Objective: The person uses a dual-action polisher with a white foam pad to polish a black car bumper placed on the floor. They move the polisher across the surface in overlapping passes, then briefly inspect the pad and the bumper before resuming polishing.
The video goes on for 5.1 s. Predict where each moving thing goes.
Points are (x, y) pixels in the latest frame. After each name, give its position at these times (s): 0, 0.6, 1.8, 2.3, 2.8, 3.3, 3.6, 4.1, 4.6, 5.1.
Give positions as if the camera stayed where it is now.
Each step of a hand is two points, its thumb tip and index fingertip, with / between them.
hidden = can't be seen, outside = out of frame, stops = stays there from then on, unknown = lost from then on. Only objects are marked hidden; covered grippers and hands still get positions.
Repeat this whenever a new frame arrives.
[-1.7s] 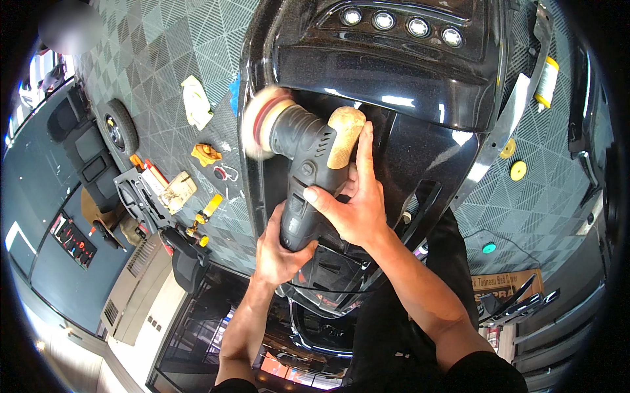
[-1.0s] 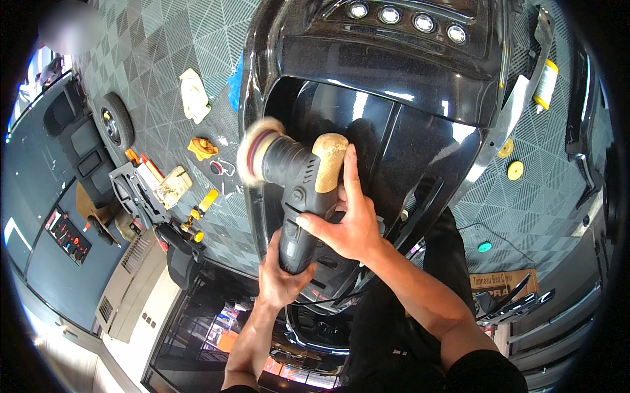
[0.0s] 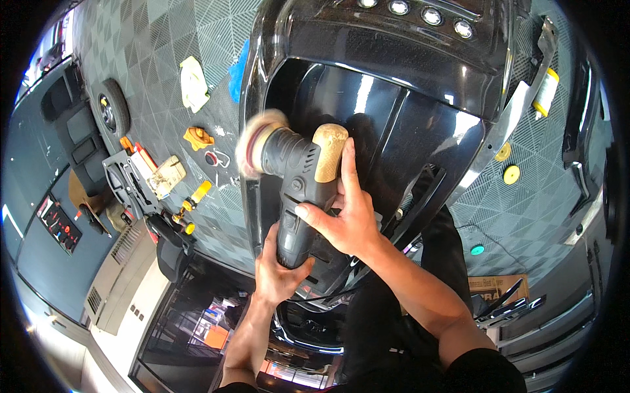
dark gray polisher with tan grip and white pad: (299, 181) (320, 165) (307, 206) (311, 190) (299, 235) (305, 190) (312, 148) (315, 132) (315, 142) (310, 150)
left hand: (311, 261)/(281, 224) (325, 253)/(292, 211) (311, 276)/(286, 239) (311, 266)/(287, 226) (304, 292)/(283, 260) (309, 269)/(283, 229) (310, 246)/(281, 196) (305, 232)/(277, 180) (306, 239)/(281, 188) (305, 244)/(280, 196)
right hand: (302, 210)/(353, 142) (321, 193)/(368, 128) (306, 232)/(352, 174) (309, 217)/(359, 157) (297, 257)/(334, 207) (303, 218)/(353, 159) (312, 176)/(370, 117) (313, 163)/(378, 106) (315, 171)/(375, 114) (311, 178)/(373, 122)

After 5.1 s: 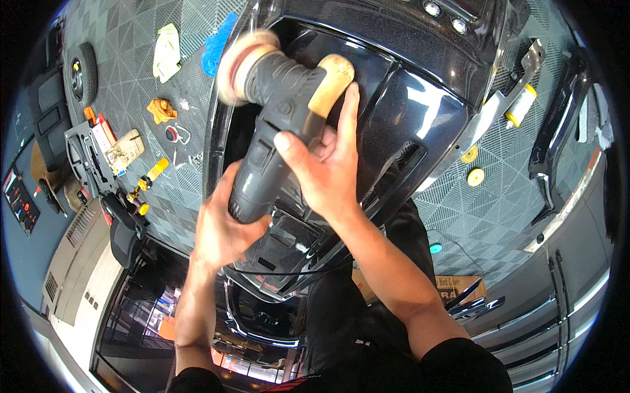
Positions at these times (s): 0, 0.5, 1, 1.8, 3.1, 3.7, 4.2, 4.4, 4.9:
dark gray polisher with tan grip and white pad: (283, 113) (259, 186) (288, 153) (245, 179) (267, 177) (261, 190) (266, 177) (262, 179) (258, 198)
left hand: (266, 219)/(243, 163) (265, 272)/(237, 228) (285, 243)/(255, 194) (331, 262)/(321, 198) (256, 200)/(272, 190) (253, 213)/(271, 202) (253, 198)/(288, 188) (257, 200)/(286, 194) (252, 218)/(278, 204)
right hand: (283, 139)/(351, 95) (245, 223)/(281, 170) (270, 181)/(298, 140) (278, 233)/(276, 190) (324, 173)/(253, 158) (316, 189)/(247, 174) (325, 182)/(247, 162) (321, 189)/(248, 166) (307, 205)/(242, 186)

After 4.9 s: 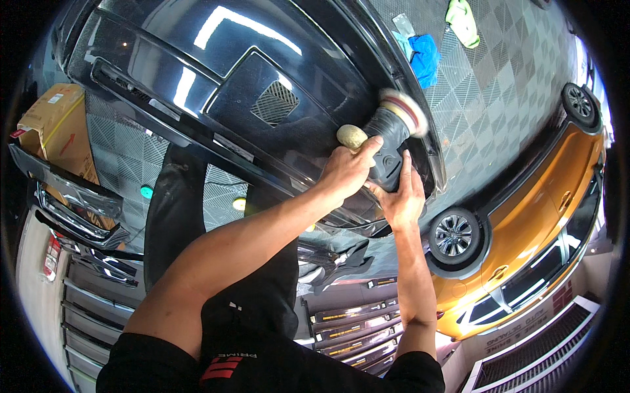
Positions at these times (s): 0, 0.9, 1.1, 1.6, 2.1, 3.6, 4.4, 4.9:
dark gray polisher with tan grip and white pad: (387, 147) (367, 111) (363, 103) (371, 117) (356, 93) (324, 67) outside outside
left hand: (379, 136)/(371, 160) (351, 96)/(353, 133) (342, 86)/(347, 125) (355, 99)/(357, 135) (336, 76)/(346, 111) (284, 27)/(299, 67) outside/(234, 15) outside
right hand: (366, 187)/(407, 150) (348, 164)/(394, 116) (344, 157)/(389, 107) (352, 169)/(397, 122) (339, 151)/(389, 97) (357, 161)/(389, 114) (298, 90)/(334, 33) (262, 55)/outside

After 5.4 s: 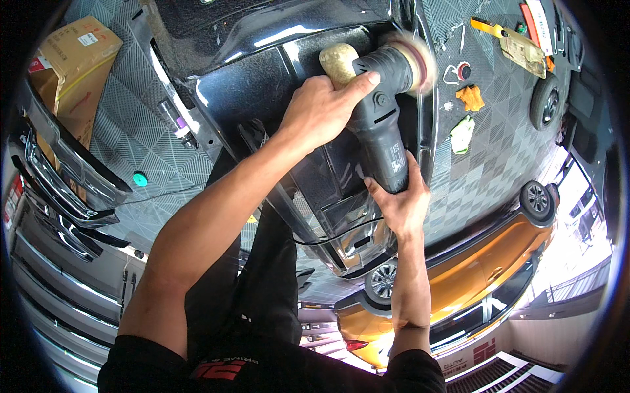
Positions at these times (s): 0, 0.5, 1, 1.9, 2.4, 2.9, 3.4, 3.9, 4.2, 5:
dark gray polisher with tan grip and white pad: (377, 101) (374, 97) (379, 110) (385, 163) (391, 208) (371, 117) (369, 114) (372, 115) (384, 144) (371, 112)
left hand: (371, 76)/(355, 108) (368, 74)/(351, 99) (375, 89)/(354, 109) (400, 178)/(364, 144) (397, 230)/(369, 190) (381, 131)/(351, 107) (373, 127)/(350, 94) (373, 130)/(355, 96) (377, 158)/(361, 129) (370, 128)/(353, 99)
right hand: (369, 181)/(406, 151) (368, 176)/(403, 144) (370, 185)/(405, 155) (368, 229)/(401, 205) (362, 251)/(377, 221) (353, 157)/(361, 142) (351, 155)/(362, 137) (355, 157)/(365, 140) (365, 181)/(373, 160) (356, 154)/(367, 133)

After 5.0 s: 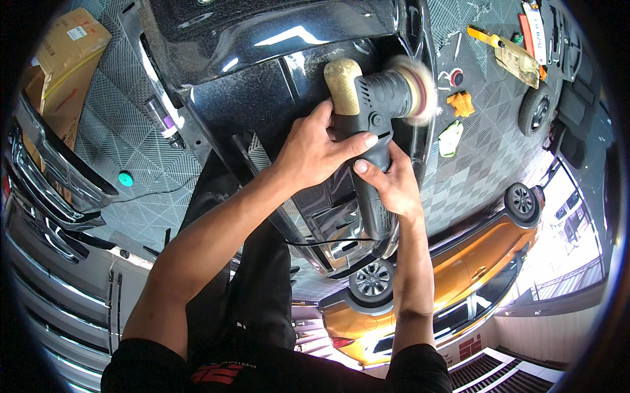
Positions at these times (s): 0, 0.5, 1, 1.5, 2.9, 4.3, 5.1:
dark gray polisher with tan grip and white pad: (369, 123) (394, 200) (388, 248) (387, 250) (374, 263) (370, 257) (359, 260)
left hand: (369, 141)/(351, 109) (378, 194)/(370, 151) (425, 139)/(379, 81) (430, 108)/(372, 57) (430, 109)/(373, 67) (436, 119)/(381, 70) (430, 99)/(375, 56)
right hand: (352, 165)/(363, 143) (364, 237)/(374, 208) (363, 283)/(369, 255) (361, 285)/(366, 259) (351, 295)/(356, 269) (347, 290)/(352, 264) (338, 294)/(345, 268)

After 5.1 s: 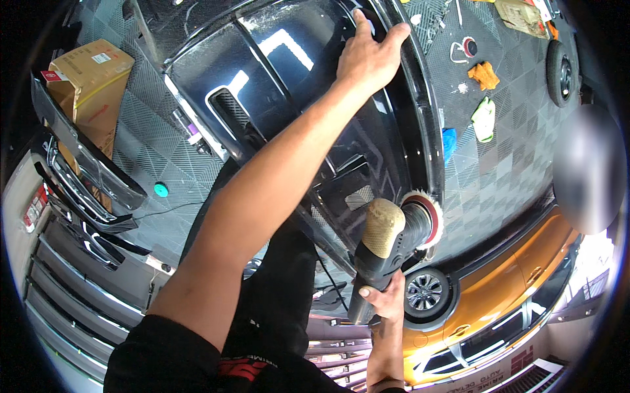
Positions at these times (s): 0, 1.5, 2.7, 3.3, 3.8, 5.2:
dark gray polisher with tan grip and white pad: (385, 249) (339, 329) outside (255, 378) (235, 379) (247, 381)
left hand: (411, 34)/(353, 18) (390, 309)/(375, 295) outside/(382, 390) (297, 370)/(292, 365) (261, 371)/(259, 371) (264, 371)/(265, 373)
right hand: (357, 290)/(370, 260) (309, 338)/(331, 312) outside (232, 392)/(251, 377) (219, 389)/(228, 373) (239, 392)/(238, 377)

